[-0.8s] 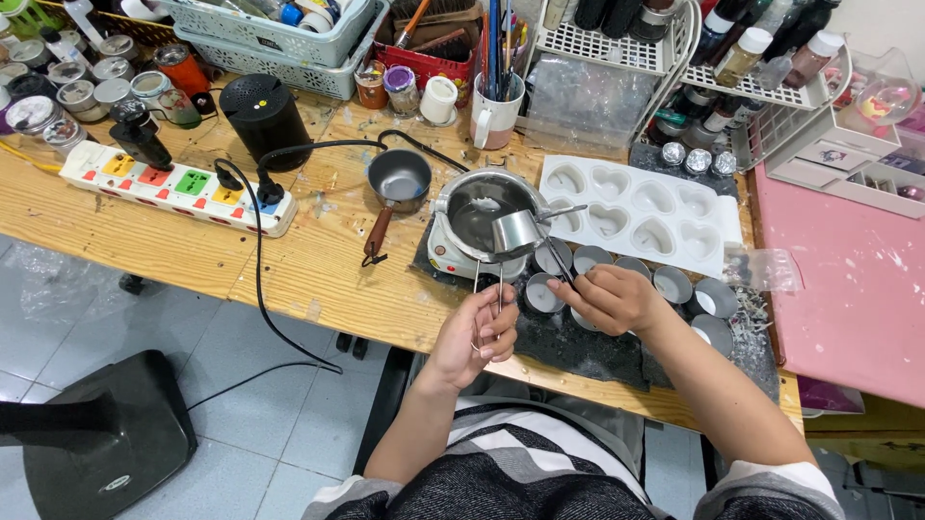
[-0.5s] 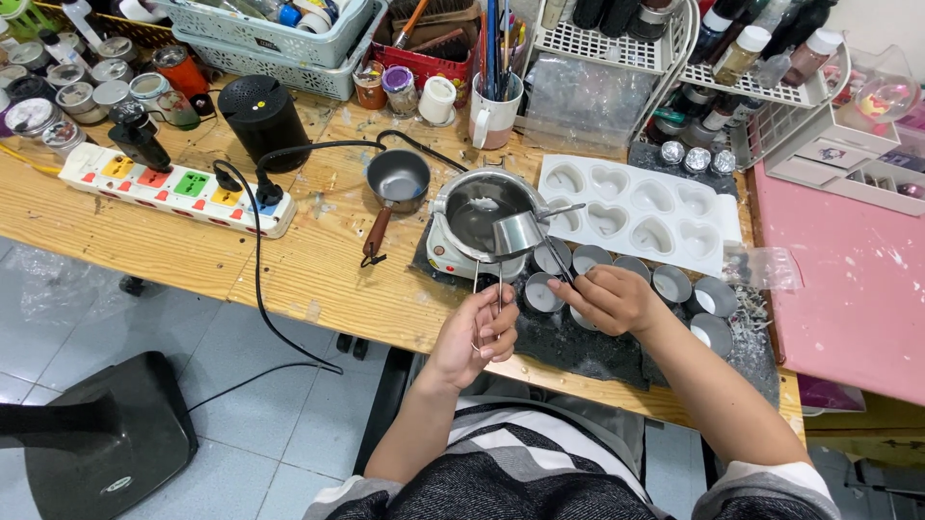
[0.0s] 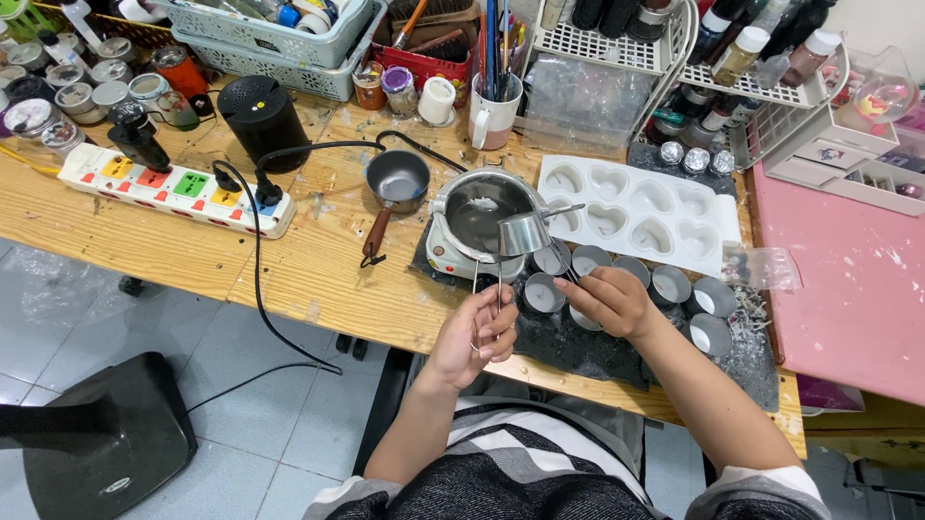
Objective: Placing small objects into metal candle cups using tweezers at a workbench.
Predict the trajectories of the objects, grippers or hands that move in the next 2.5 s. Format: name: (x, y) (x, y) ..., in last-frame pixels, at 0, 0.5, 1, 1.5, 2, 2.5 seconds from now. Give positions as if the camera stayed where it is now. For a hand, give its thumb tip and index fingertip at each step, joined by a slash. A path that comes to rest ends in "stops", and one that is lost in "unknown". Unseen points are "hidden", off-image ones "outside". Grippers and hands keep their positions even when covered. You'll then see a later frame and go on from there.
small steel measuring scoop with long handle: (526, 235) (528, 237) (528, 234) (518, 215) (537, 180) (618, 193)
right hand: (570, 286)/(559, 279) (571, 285)/(560, 278) (570, 283)/(561, 276) (571, 223)/(559, 207) (589, 170)/(576, 156) (680, 190)/(671, 175)

